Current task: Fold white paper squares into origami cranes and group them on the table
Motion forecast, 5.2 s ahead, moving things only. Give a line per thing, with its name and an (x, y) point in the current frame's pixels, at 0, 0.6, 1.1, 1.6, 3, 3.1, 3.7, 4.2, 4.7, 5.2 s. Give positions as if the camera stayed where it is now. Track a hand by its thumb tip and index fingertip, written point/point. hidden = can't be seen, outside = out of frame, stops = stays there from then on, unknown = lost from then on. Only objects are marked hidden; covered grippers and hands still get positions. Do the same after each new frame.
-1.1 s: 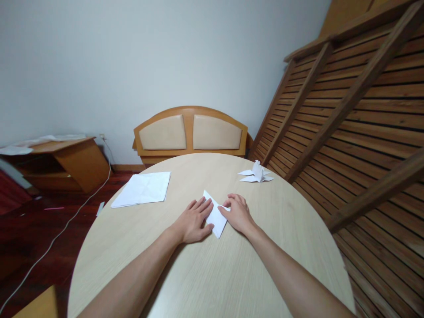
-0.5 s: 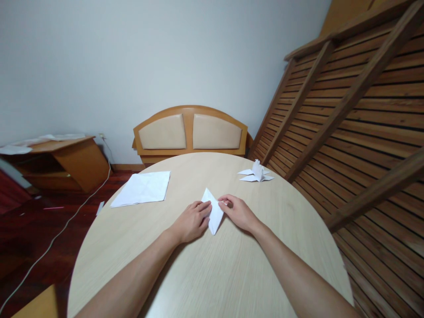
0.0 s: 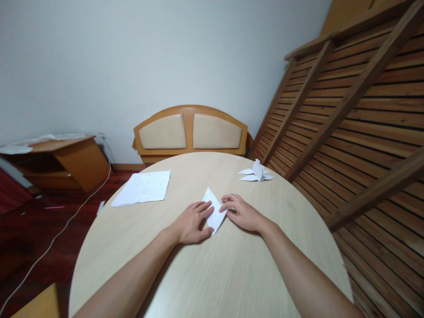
left hand: (211, 232)/(215, 209) (211, 238)/(218, 208) (213, 238)/(221, 210) (212, 227)/(219, 210) (212, 230)/(220, 210) (212, 230)/(219, 209) (213, 232)/(219, 208) (210, 215)/(212, 198) (208, 210)/(209, 197) (208, 211)/(210, 198)
right hand: (228, 212)/(220, 213) (219, 213)/(220, 210) (222, 207)/(219, 206) (218, 215)/(217, 199) (222, 201)/(222, 193) (222, 202)/(222, 193) (218, 234)/(215, 202) (215, 219)/(214, 202) (217, 214)/(216, 204) (217, 217)/(215, 202)

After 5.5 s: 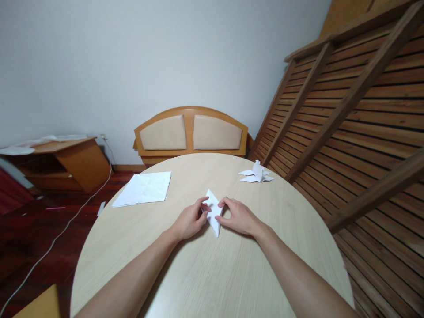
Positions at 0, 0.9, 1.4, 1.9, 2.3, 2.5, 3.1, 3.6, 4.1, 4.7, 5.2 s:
partly folded white origami paper: (213, 213) (213, 214) (213, 213) (213, 214) (215, 214) (214, 215) (212, 212) (215, 218) (216, 220) (219, 224) (218, 227)
left hand: (208, 213)/(210, 199) (208, 213)/(211, 201) (208, 212)/(212, 201) (215, 218)/(212, 212) (216, 218)/(213, 213) (211, 217)/(213, 211) (205, 209)/(207, 207) (205, 208)/(205, 207) (210, 206)/(209, 209) (213, 208)/(210, 209) (212, 209)/(212, 209)
right hand: (217, 217)/(219, 209) (221, 224)/(217, 212) (218, 226)/(212, 208) (218, 227)/(210, 199) (221, 223)/(211, 199) (221, 219)/(213, 214) (222, 207)/(220, 209) (219, 208)/(218, 205) (220, 205)/(218, 205) stops

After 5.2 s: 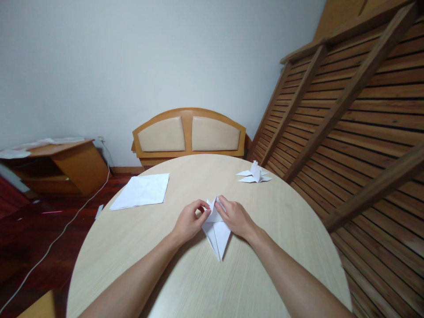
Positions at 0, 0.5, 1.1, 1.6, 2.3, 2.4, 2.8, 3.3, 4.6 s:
partly folded white origami paper: (217, 228) (218, 231) (214, 222) (216, 219) (217, 221) (217, 221) (215, 222) (207, 222) (209, 216)
left hand: (210, 210)/(210, 210) (208, 209)/(206, 210) (206, 209)/(201, 201) (204, 213)/(204, 200) (207, 215)/(208, 206) (208, 215)/(208, 207) (206, 207)/(204, 214) (199, 207)/(197, 201) (204, 215)/(209, 202)
right hand: (216, 204)/(217, 208) (209, 213)/(212, 200) (212, 221)/(212, 201) (219, 212)/(214, 191) (219, 204)/(218, 204) (218, 204)/(218, 204) (213, 208)/(215, 203) (201, 237)/(204, 208) (209, 224)/(202, 213)

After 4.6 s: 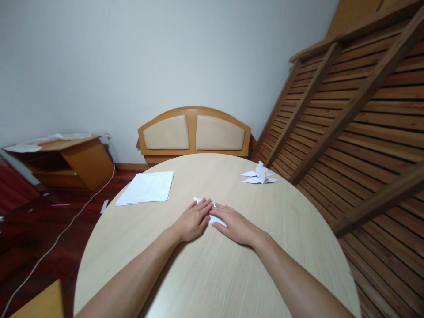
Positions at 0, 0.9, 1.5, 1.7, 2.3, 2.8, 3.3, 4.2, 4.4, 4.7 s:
partly folded white origami paper: (213, 216) (208, 207) (211, 210) (211, 212) (215, 207) (214, 206) (214, 206) (215, 208) (216, 207) (215, 203)
left hand: (209, 214)/(213, 202) (195, 206)/(193, 191) (211, 219)/(209, 202) (212, 221)/(210, 203) (213, 219)/(209, 203) (211, 215)/(212, 210) (209, 212)/(209, 212) (206, 212)/(212, 208) (207, 217)/(219, 212) (209, 221)/(217, 206)
right hand: (214, 224)/(207, 213) (209, 228)/(213, 204) (211, 221)/(210, 201) (209, 221)/(208, 203) (221, 214)/(216, 202) (222, 210)/(217, 212) (223, 209)/(217, 209) (219, 207)/(218, 209) (221, 206)/(219, 208) (212, 221)/(209, 203)

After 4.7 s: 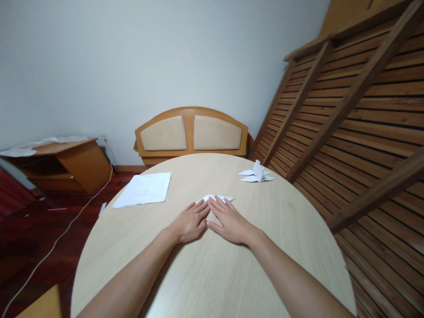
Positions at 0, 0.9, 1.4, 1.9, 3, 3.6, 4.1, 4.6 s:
partly folded white origami paper: (212, 202) (216, 204) (213, 209) (212, 219) (214, 211) (214, 213) (215, 213) (215, 208)
left hand: (206, 221)/(214, 205) (208, 225)/(213, 208) (211, 218)/(212, 207) (210, 216)/(213, 210) (213, 224)/(216, 218) (209, 223)/(221, 216) (210, 223)/(220, 220) (211, 228)/(216, 211)
right hand: (208, 221)/(206, 202) (220, 209)/(221, 195) (218, 213)/(216, 211) (219, 216)/(209, 214) (217, 213)/(215, 216) (215, 211)/(216, 213) (218, 211)/(210, 207) (211, 223)/(212, 202)

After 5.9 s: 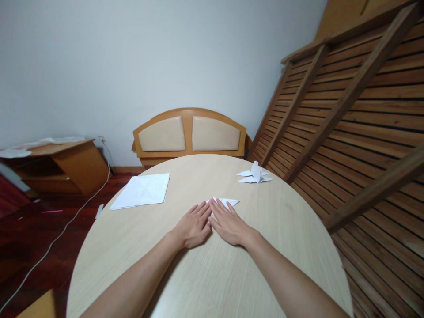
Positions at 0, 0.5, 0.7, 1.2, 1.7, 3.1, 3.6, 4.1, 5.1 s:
partly folded white origami paper: (218, 207) (220, 207) (217, 207) (216, 211) (213, 209) (214, 210) (215, 216) (221, 213) (215, 208)
left hand: (212, 223)/(216, 206) (211, 225)/(215, 207) (211, 225)/(214, 207) (211, 224)/(217, 209) (207, 218)/(211, 209) (208, 212)/(213, 211) (207, 207)/(200, 219) (214, 225)/(223, 217) (211, 224)/(215, 208)
right hand: (209, 218)/(209, 202) (222, 209)/(229, 196) (215, 213)/(214, 198) (223, 217)/(211, 205) (224, 214)/(214, 210) (223, 213)/(213, 208) (218, 211)/(220, 214) (222, 204)/(227, 213) (215, 219)/(212, 204)

